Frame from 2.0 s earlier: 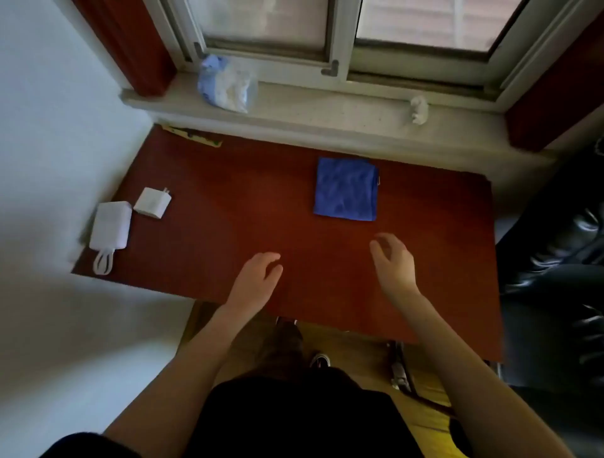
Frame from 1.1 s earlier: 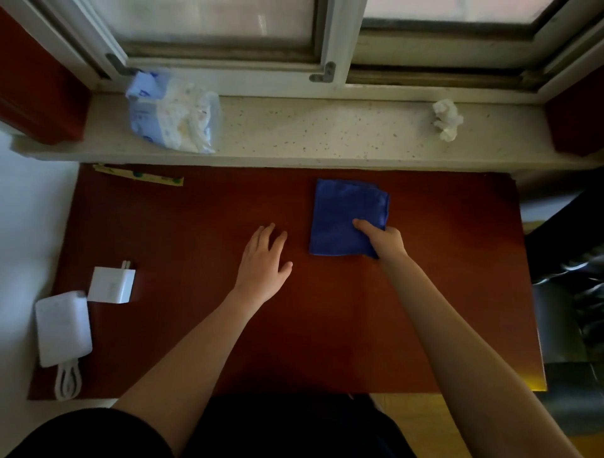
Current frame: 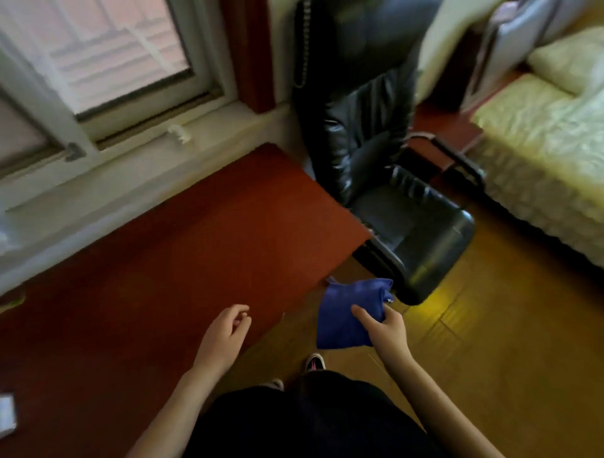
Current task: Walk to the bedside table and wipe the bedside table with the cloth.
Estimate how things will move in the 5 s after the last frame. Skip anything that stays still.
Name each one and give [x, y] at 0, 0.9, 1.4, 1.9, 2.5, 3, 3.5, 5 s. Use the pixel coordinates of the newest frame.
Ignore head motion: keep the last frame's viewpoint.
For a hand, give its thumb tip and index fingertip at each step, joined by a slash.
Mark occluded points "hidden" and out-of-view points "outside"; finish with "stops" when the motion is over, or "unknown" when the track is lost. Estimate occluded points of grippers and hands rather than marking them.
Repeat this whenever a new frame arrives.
blue folded cloth: [352, 313] outside outside outside outside [542, 93] [459, 88] [403, 121]
left hand: [250, 313]/[252, 305] [406, 340]/[407, 337] [496, 282]/[497, 281] [578, 184]/[573, 186] [550, 134]/[545, 137] [502, 117]/[498, 119] [442, 105]/[433, 110] [409, 149]/[399, 149]
right hand: [354, 306]/[357, 308] outside outside outside outside [541, 89]/[545, 87] [458, 86]/[459, 86] [406, 126]/[395, 121]

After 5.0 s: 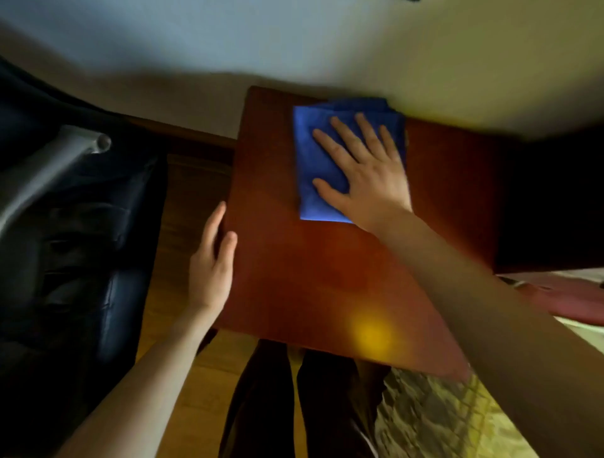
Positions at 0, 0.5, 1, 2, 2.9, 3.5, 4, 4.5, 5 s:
blue folded cloth: [349, 161] [441, 183] [260, 141] [327, 143] [422, 181] [446, 292] [321, 290] [292, 210] [303, 289]
right hand: [319, 179]/[322, 133] [404, 192]/[432, 150] [213, 157]/[225, 112] [293, 139]/[315, 100] [391, 182]/[417, 146] [416, 287]/[443, 253] [282, 299]/[298, 254] [256, 220]/[270, 176] [301, 294]/[352, 263]

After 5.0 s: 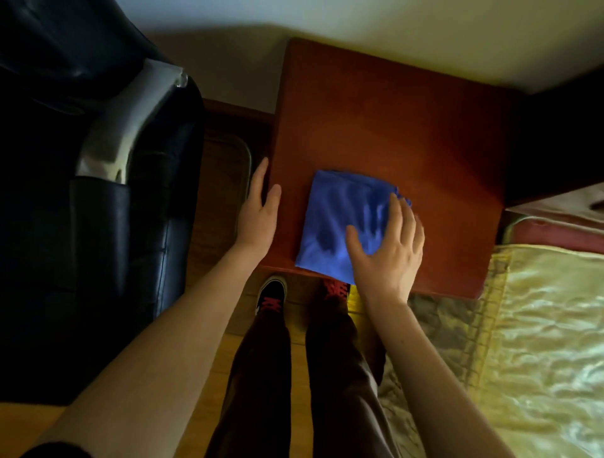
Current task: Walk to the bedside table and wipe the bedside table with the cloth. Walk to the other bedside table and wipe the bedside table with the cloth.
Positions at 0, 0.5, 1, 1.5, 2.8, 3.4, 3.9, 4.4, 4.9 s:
blue folded cloth: [350, 224] [340, 224] hidden outside outside outside outside outside outside
left hand: [276, 182]/[266, 158] [266, 210]/[257, 192] unknown
right hand: [351, 227]/[393, 199] [340, 240]/[350, 242] unknown

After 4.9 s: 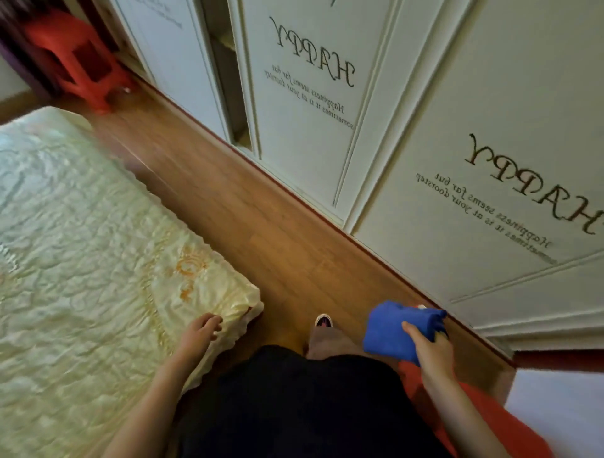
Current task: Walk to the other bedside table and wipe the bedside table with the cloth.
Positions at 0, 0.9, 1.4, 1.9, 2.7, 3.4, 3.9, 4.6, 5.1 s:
blue folded cloth: [401, 330] [317, 131] [233, 75] [165, 30] outside outside outside outside outside
left hand: [218, 318]/[225, 323] [194, 167]/[203, 172] [158, 124]/[166, 124] [105, 87]/[114, 89] [22, 30]/[31, 32] outside outside outside outside
right hand: [406, 322]/[416, 317] [314, 120]/[323, 122] [229, 68]/[236, 71] [162, 24]/[167, 27] outside outside outside outside outside

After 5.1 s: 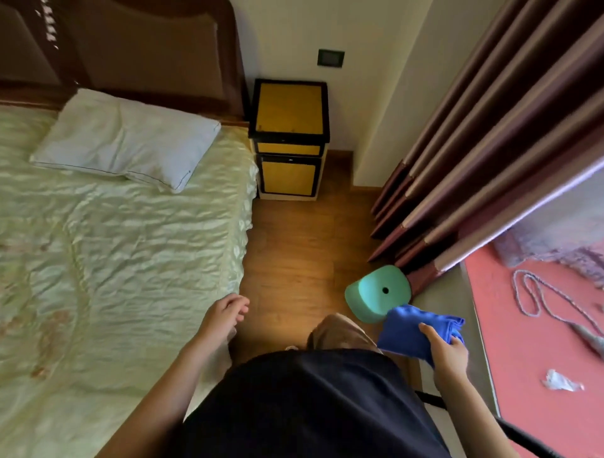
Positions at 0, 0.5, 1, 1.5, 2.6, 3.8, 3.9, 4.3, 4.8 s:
blue folded cloth: [419, 333] [348, 171] [321, 106] [293, 97] [301, 93] [302, 131] [300, 125] [291, 88] [287, 124]
left hand: [244, 300]/[251, 306] [233, 218]/[239, 221] [246, 105]/[245, 107] [258, 109]/[247, 108] [259, 118]/[256, 120] stops
right hand: [422, 327]/[429, 333] [348, 166]/[355, 168] [321, 99]/[329, 104] [296, 100]/[299, 97] [289, 94]/[292, 87] [291, 138]/[293, 127] [288, 129]/[290, 119] [278, 87]/[282, 80] [272, 130]/[273, 119]

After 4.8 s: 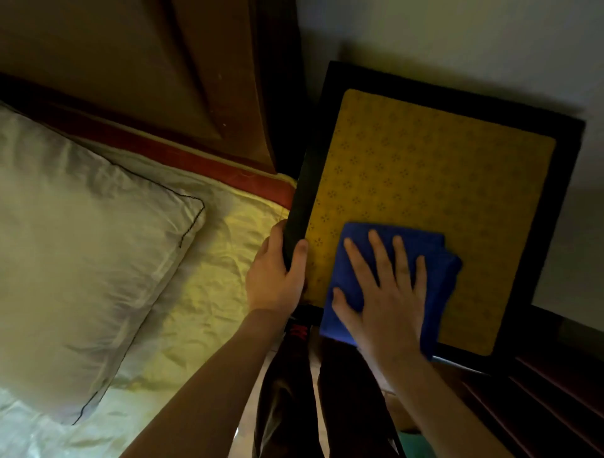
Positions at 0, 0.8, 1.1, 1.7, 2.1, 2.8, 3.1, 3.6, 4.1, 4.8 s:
blue folded cloth: [390, 288] [377, 309] [361, 203] [350, 233] [349, 245] [468, 329] [524, 208] [370, 303] [370, 311] hidden
left hand: [303, 241]/[290, 222] [291, 236]/[290, 221] [287, 238]/[288, 219] [271, 233]/[293, 224] [276, 234]/[295, 222] [291, 237]/[299, 225] [287, 239]/[296, 227] [287, 240]/[300, 236] [285, 240]/[300, 238] unknown
right hand: [338, 289]/[353, 244] [333, 329]/[331, 281] [315, 215]/[312, 173] [305, 244]/[309, 197] [303, 250]/[307, 203] [420, 329]/[437, 289] [485, 182]/[525, 150] [323, 315]/[328, 269] [376, 322]/[439, 308] unknown

